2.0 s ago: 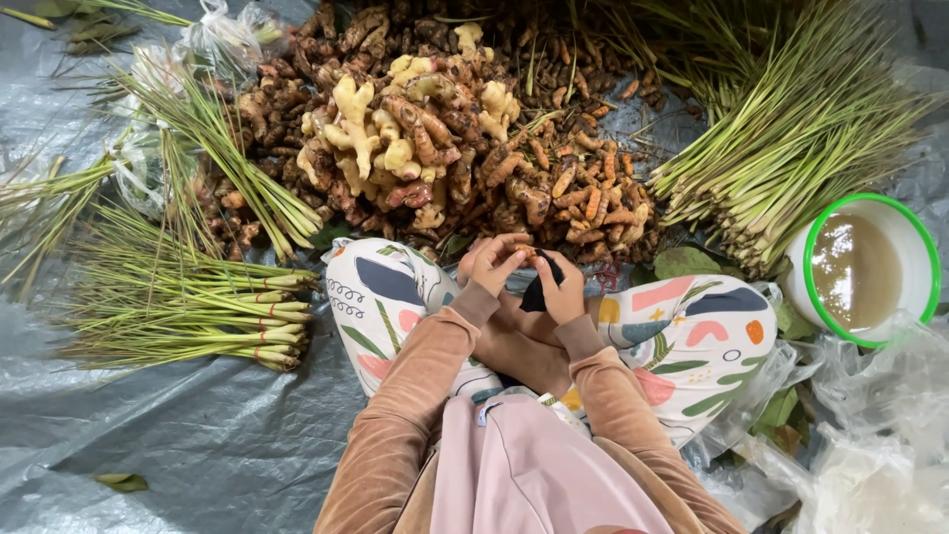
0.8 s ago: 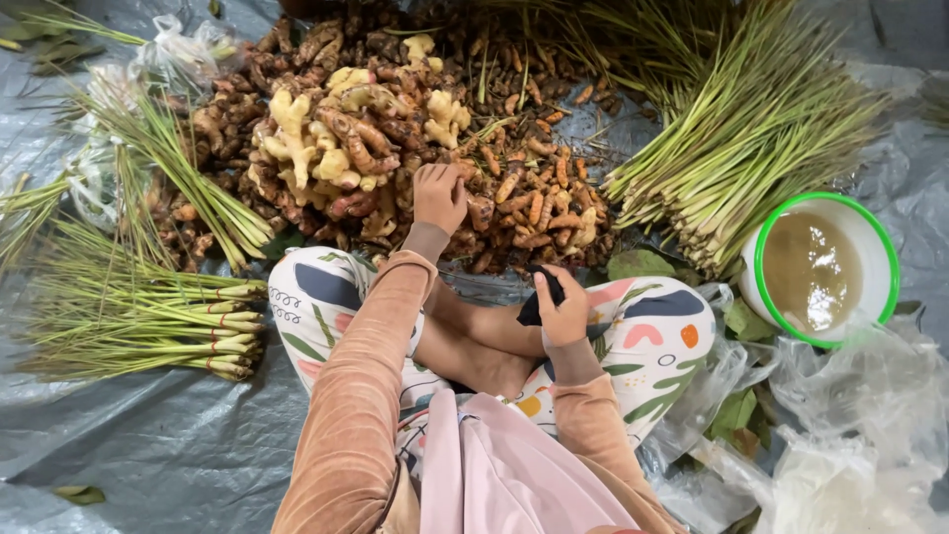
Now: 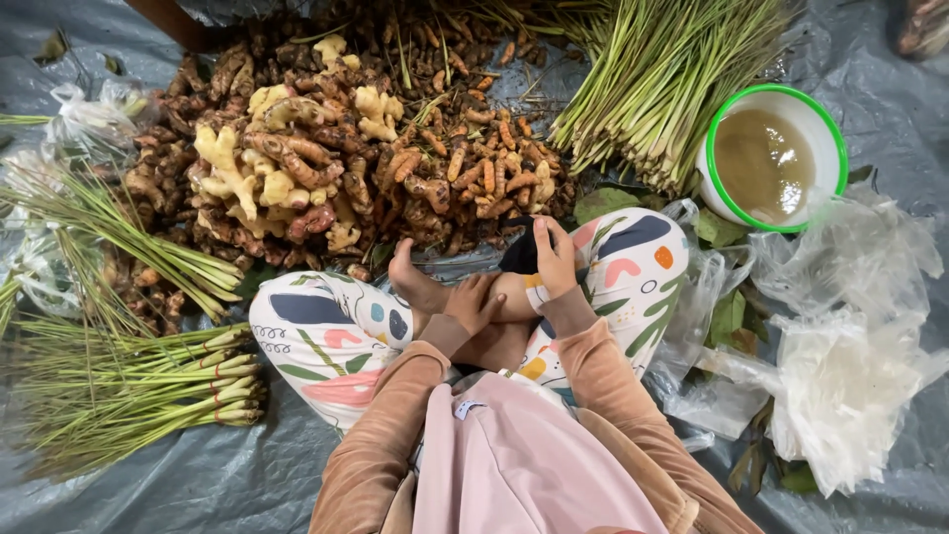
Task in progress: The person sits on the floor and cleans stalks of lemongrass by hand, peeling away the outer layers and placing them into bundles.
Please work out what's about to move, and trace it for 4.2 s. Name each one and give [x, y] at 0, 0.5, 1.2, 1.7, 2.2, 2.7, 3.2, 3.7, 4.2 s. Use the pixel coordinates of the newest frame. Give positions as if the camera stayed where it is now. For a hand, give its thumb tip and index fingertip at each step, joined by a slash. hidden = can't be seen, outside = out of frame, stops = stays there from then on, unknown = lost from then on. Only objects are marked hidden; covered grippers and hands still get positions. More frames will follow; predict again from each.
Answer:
black cloth: [525, 249] [656, 128] [647, 130] [643, 131] [577, 167] [517, 210] [505, 195] [536, 184] [587, 157]
lemongrass stalk: hidden hidden hidden hidden [683, 46] [527, 68] [557, 98] [561, 140] [552, 192]
left hand: [503, 296]/[497, 273] [514, 316]/[497, 271] [513, 303]/[496, 264] [511, 304]/[494, 266] [510, 294]/[499, 257] [483, 219]/[498, 214] [499, 227]/[514, 237] [503, 265]/[503, 283] [446, 304]/[440, 321]
right hand: [542, 221]/[527, 227] [672, 95]/[669, 88] [659, 132]/[656, 142] [664, 112]/[667, 124] [568, 134]/[576, 129] [500, 190]/[501, 179] [494, 194]/[488, 168] [544, 156]/[547, 145] [593, 123]/[593, 113]

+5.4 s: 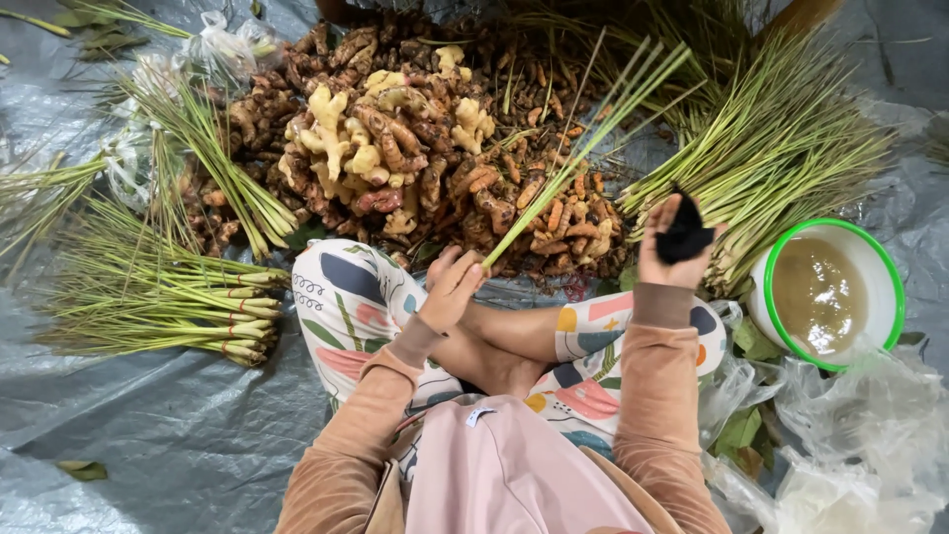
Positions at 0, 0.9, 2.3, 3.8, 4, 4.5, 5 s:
black cloth: [682, 231] [588, 248] [709, 235] [594, 250] [614, 246] [695, 248] [608, 245]
lemongrass stalk: [578, 160] [623, 219] [550, 229] [621, 236] [612, 252] [565, 269] [627, 159]
left hand: [476, 255]/[488, 269] [531, 294]/[532, 303] [443, 293]/[448, 307] [519, 304]/[514, 312] [503, 314]/[497, 321] [442, 309]/[449, 323] [528, 261]/[544, 277]
right hand: [724, 228]/[695, 201] [593, 214]/[577, 224] [754, 239]/[725, 209] [613, 219]/[591, 239] [639, 213]/[613, 232] [738, 235]/[714, 234] [656, 231]/[605, 206]

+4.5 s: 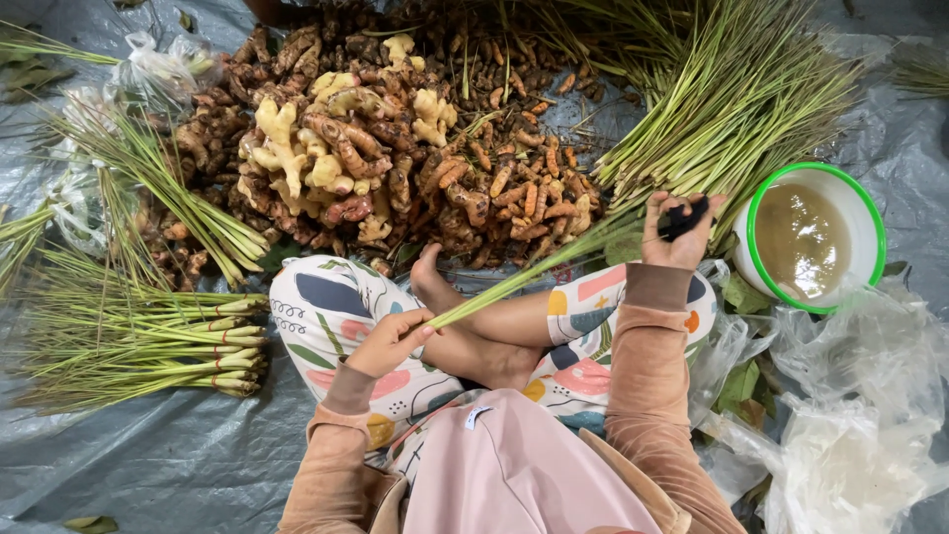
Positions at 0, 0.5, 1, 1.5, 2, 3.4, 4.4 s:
black cloth: [681, 220] [592, 231] [546, 257] [579, 239] [608, 226] [558, 243] [566, 241]
lemongrass stalk: [552, 263] [600, 141] [612, 180] [611, 209] [590, 238] [623, 188] [587, 218]
left hand: [432, 322]/[441, 334] [512, 259]/[531, 273] [533, 261]/[537, 284] [509, 296]/[512, 310] [476, 315]/[476, 330] [550, 261]/[547, 240] [495, 302]/[490, 315]
right hand: [721, 200]/[698, 203] [639, 210]/[584, 191] [553, 230]/[537, 236] [580, 207]/[560, 223] [621, 195]/[599, 205] [607, 215]/[560, 197] [565, 210]/[550, 204]

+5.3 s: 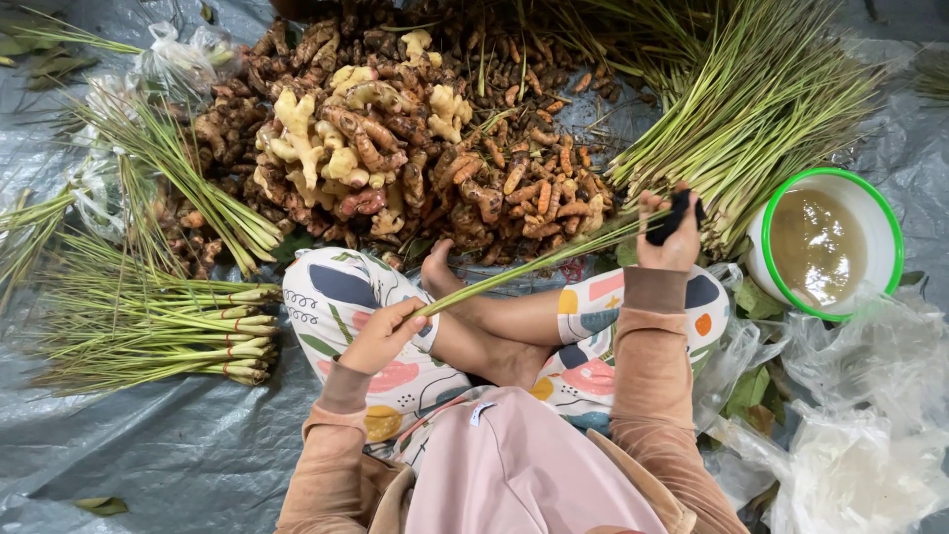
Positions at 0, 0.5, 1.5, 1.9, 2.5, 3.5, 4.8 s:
black cloth: [672, 217] [611, 223] [580, 237] [582, 236] [635, 222] [590, 241] [619, 229]
lemongrass stalk: [560, 255] [598, 159] [617, 213] [604, 222] [574, 256] [644, 173] [594, 242]
left hand: [425, 314]/[429, 324] [499, 267]/[510, 275] [525, 289]/[524, 304] [499, 302]/[498, 316] [442, 318]/[441, 330] [551, 252]/[555, 264] [487, 310]/[486, 325]
right hand: [695, 197]/[679, 187] [660, 211]/[612, 175] [588, 209]/[563, 214] [588, 205]/[565, 208] [656, 198]/[631, 197] [633, 215]/[578, 188] [631, 202]/[614, 194]

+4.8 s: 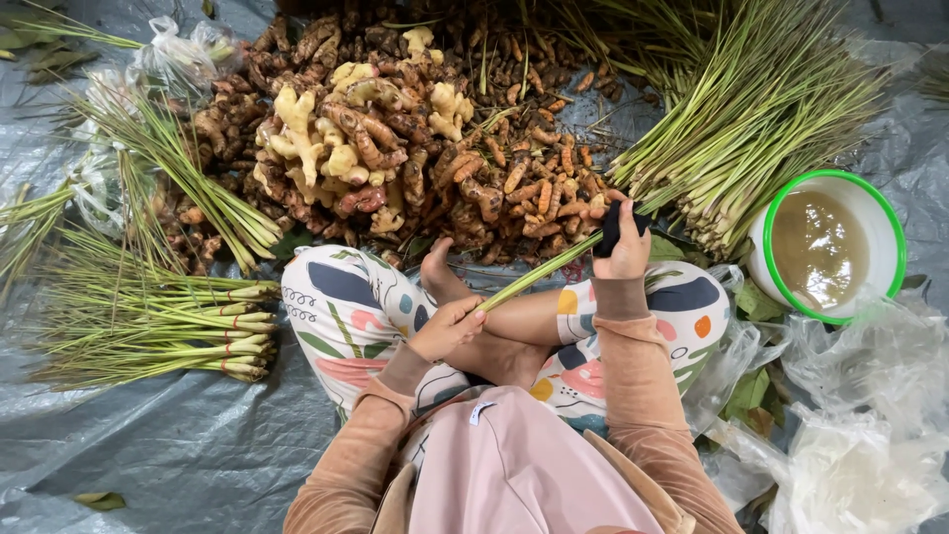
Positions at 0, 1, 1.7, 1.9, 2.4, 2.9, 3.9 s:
black cloth: [618, 228] [665, 222] [570, 242] [557, 246] [588, 234] [595, 230] [647, 223]
lemongrass stalk: [593, 242] [520, 149] [632, 191] [618, 185] [614, 213] [599, 229] [556, 146]
left hand: [484, 309]/[484, 324] [424, 283]/[439, 294] [559, 265]/[561, 257] [543, 272]/[542, 273] [514, 295]/[514, 296] [479, 304]/[482, 307] [455, 272]/[459, 275]
right hand: [631, 201]/[613, 193] [713, 210]/[674, 175] [590, 221]/[554, 219] [560, 221]/[548, 238] [596, 206]/[569, 210] [605, 202]/[581, 203] [701, 214]/[659, 179]

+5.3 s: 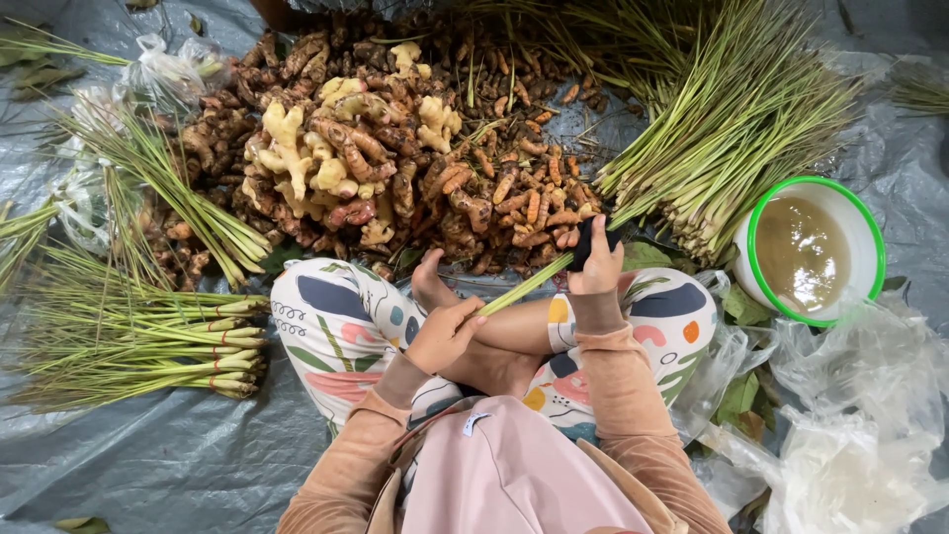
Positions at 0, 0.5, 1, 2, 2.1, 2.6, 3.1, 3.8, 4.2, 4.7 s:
black cloth: [592, 243] [643, 233] [645, 233] [560, 253] [572, 248] [624, 235] [561, 252] [588, 243] [544, 264] [581, 250]
lemongrass stalk: [593, 245] [566, 270] [500, 164] [610, 197] [604, 214] [572, 262] [486, 249] [486, 237] [535, 274] [506, 313]
left hand: [482, 315]/[483, 318] [434, 328]/[438, 335] [430, 295]/[453, 296] [519, 289]/[520, 301] [512, 298]/[511, 315] [446, 326]/[444, 346] [469, 273]/[461, 240] [477, 259]/[498, 268] [522, 297]/[517, 318] [500, 318]/[502, 339]
right hand: [602, 218]/[585, 222] [662, 213]/[646, 208] [690, 223]/[652, 187] [557, 230]/[544, 233] [568, 222]/[563, 230] [635, 209]/[617, 212] [574, 223]/[558, 228] [634, 225]/[580, 199] [535, 241]/[520, 257] [589, 225]/[568, 239]

